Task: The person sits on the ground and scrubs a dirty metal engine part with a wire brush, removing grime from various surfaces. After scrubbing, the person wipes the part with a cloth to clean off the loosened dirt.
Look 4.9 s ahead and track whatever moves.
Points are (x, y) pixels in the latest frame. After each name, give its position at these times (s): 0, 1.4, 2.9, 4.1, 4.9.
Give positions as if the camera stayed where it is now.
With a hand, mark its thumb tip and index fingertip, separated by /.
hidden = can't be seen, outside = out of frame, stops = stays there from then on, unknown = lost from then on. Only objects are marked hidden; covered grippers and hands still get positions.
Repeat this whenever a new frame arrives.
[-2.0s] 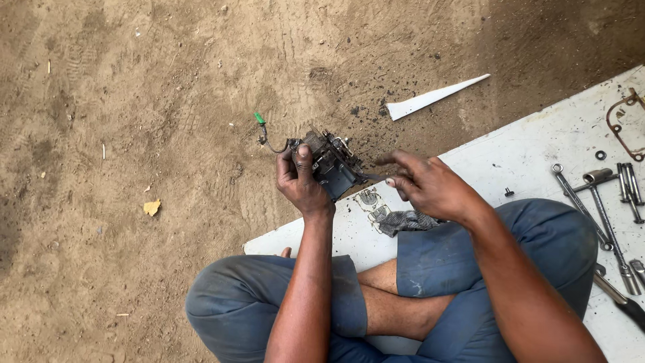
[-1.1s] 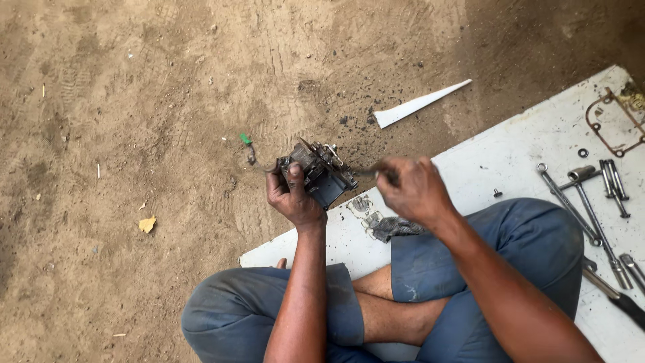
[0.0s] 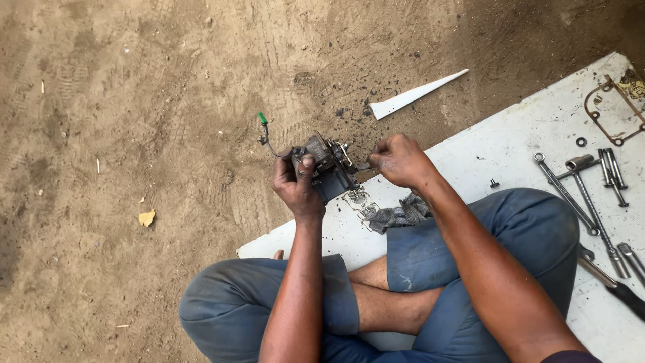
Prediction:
metal engine part with green-tipped wire: (328, 166) (322, 169) (318, 174) (324, 176) (338, 201)
thin metal scraping blade: (363, 167) (360, 160) (355, 156) (371, 162) (368, 168)
left hand: (308, 157)/(302, 150) (283, 155)/(291, 154) (269, 162)/(289, 152) (277, 154)/(307, 145) (296, 162)/(325, 163)
right hand: (371, 158)/(373, 158) (372, 161)/(371, 162) (371, 156)/(364, 152) (389, 157)/(382, 157) (375, 162)/(371, 164)

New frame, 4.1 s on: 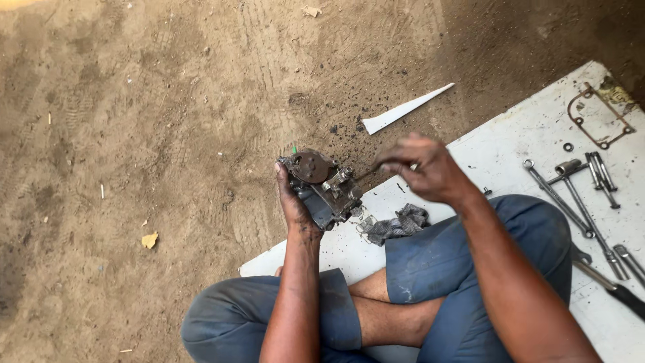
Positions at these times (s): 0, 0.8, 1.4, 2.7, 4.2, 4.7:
metal engine part with green-tipped wire: (322, 188) (337, 211) (338, 200) (346, 193) stops
left hand: (277, 167)/(306, 158) (295, 174)/(323, 175) (295, 169)/(319, 162) (339, 161)/(331, 183) (332, 161)/(325, 183) (333, 159)/(328, 183)
right hand: (384, 168)/(377, 168) (371, 173)/(367, 175) (390, 160)/(382, 160) (388, 162)/(377, 157) (380, 160)/(367, 156) (385, 161)/(368, 157)

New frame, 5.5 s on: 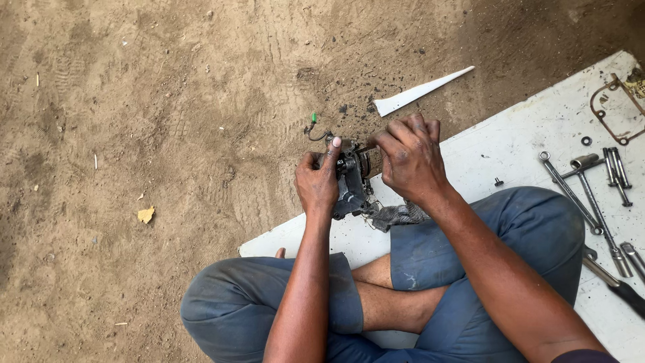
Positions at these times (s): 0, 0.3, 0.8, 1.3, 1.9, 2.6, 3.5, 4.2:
metal engine part with green-tipped wire: (351, 179) (351, 180) (348, 179) (350, 180) (348, 180) (339, 167) (339, 167) (331, 164)
thin metal scraping blade: (366, 148) (366, 147) (374, 140) (365, 148) (366, 150) (359, 151) (351, 158) (348, 151)
left hand: (339, 143)/(331, 169) (339, 144)/(332, 168) (335, 142)/(325, 166) (338, 143)/(329, 168) (338, 142)/(328, 169) (330, 140)/(317, 161) (334, 144)/(312, 161) (318, 138)/(306, 157)
right hand: (387, 148)/(373, 142) (389, 146)/(371, 143) (396, 140)/(388, 137) (381, 146)/(372, 142) (383, 147)/(375, 146) (369, 155)/(367, 150) (362, 169)/(358, 162) (359, 158)/(355, 147)

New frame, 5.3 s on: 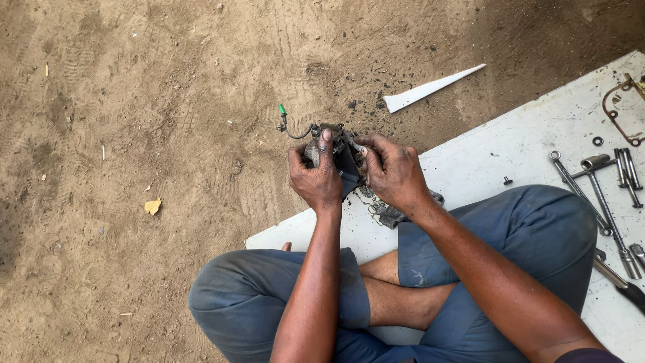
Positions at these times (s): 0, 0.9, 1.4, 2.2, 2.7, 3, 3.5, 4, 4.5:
metal engine part with green-tipped wire: (339, 159) (335, 159) (331, 159) (332, 159) (331, 159) (334, 161) (332, 160) (328, 160) (326, 157)
thin metal scraping blade: (357, 146) (354, 150) (352, 156) (352, 135) (357, 160) (355, 156) (353, 152) (350, 154) (346, 154)
left hand: (329, 134)/(317, 153) (323, 134)/(311, 153) (307, 133)/(308, 155) (313, 131)/(310, 155) (310, 133)/(308, 153) (312, 134)/(309, 155) (308, 135)/(310, 158) (284, 144)/(301, 145) (283, 147)/(300, 142)
right hand: (366, 151)/(360, 145) (361, 153)/(356, 141) (370, 171)/(359, 154) (373, 157)/(359, 134) (369, 171)/(367, 161) (372, 169)/(362, 149) (370, 169)/(362, 152) (373, 172)/(363, 155) (366, 174)/(356, 152)

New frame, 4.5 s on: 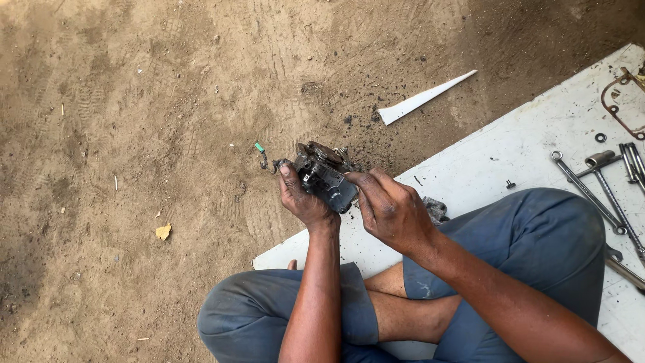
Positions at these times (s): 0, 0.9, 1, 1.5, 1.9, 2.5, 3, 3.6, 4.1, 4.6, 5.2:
right hand: (364, 193)/(351, 172) (363, 184)/(352, 168) (367, 188)/(353, 170) (369, 194)/(357, 174) (366, 190)/(350, 172) (366, 184)/(354, 171) (367, 184)/(353, 170) (365, 182)/(356, 169) (369, 176)/(357, 167) (374, 188)/(358, 170) (370, 195)/(358, 178)

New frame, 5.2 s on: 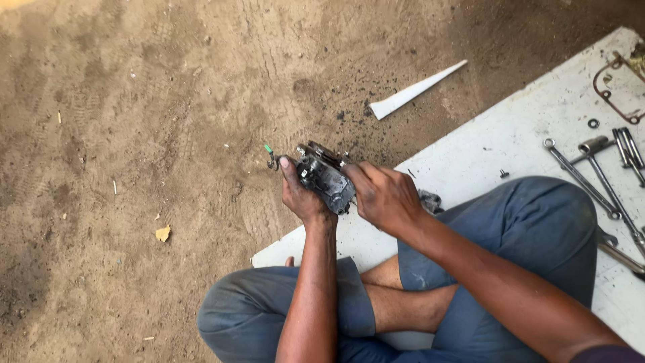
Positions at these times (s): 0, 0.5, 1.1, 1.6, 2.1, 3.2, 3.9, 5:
thin metal scraping blade: (341, 167) (338, 171) (339, 167) (337, 169) (338, 168) (351, 168) (343, 166) (354, 172)
left hand: (280, 163)/(301, 165) (277, 164)/(301, 163) (274, 165)/(297, 157) (276, 166)/(298, 161) (280, 166)/(302, 166) (270, 169)/(296, 153) (280, 168)/(305, 159) (279, 169)/(301, 162)
right hand: (364, 184)/(350, 169) (363, 187)/(348, 172) (360, 177)/(349, 163) (358, 182)/(345, 168) (358, 179)/(349, 169) (364, 173)/(367, 165) (353, 168)/(352, 163) (363, 175)/(372, 171)

